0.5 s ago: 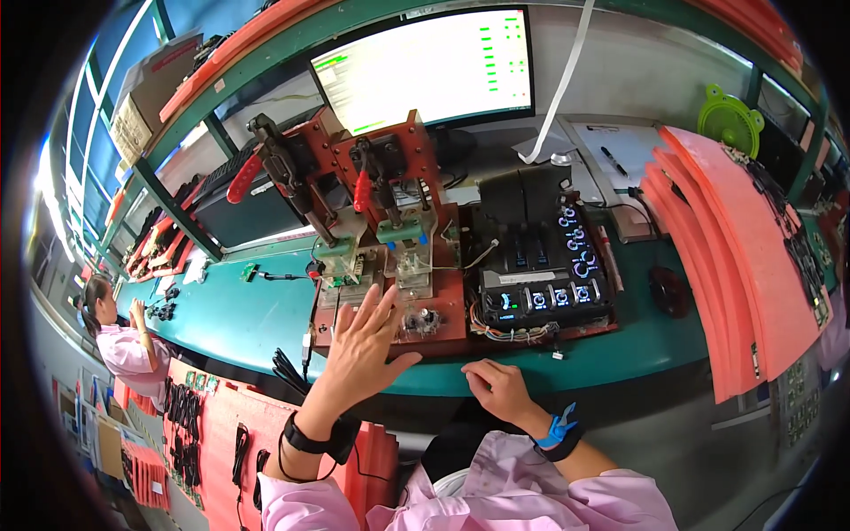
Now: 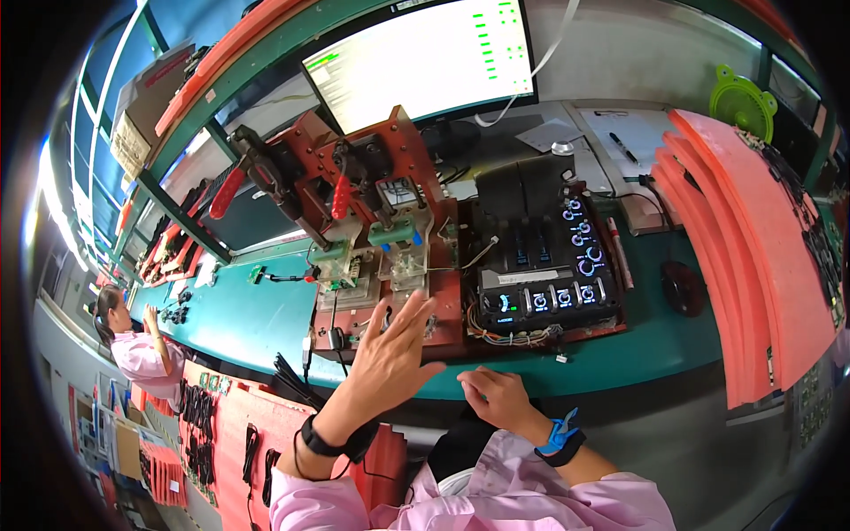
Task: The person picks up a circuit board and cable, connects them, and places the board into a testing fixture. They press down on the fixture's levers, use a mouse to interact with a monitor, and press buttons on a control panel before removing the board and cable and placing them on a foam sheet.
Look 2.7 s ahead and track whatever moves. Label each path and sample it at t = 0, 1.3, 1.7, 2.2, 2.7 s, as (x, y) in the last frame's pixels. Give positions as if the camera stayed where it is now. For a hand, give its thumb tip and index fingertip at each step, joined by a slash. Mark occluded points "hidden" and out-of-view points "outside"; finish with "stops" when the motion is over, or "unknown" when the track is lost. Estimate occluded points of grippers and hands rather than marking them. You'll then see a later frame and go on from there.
left hand: (436, 371)/(423, 313) (409, 329)/(403, 320) (431, 322)/(419, 313) (430, 324)/(427, 313) (464, 383)/(449, 386)
right hand: (467, 383)/(462, 379) (466, 384)/(463, 378) (466, 384)/(465, 378) (471, 384)/(466, 378) (482, 392)/(482, 388)

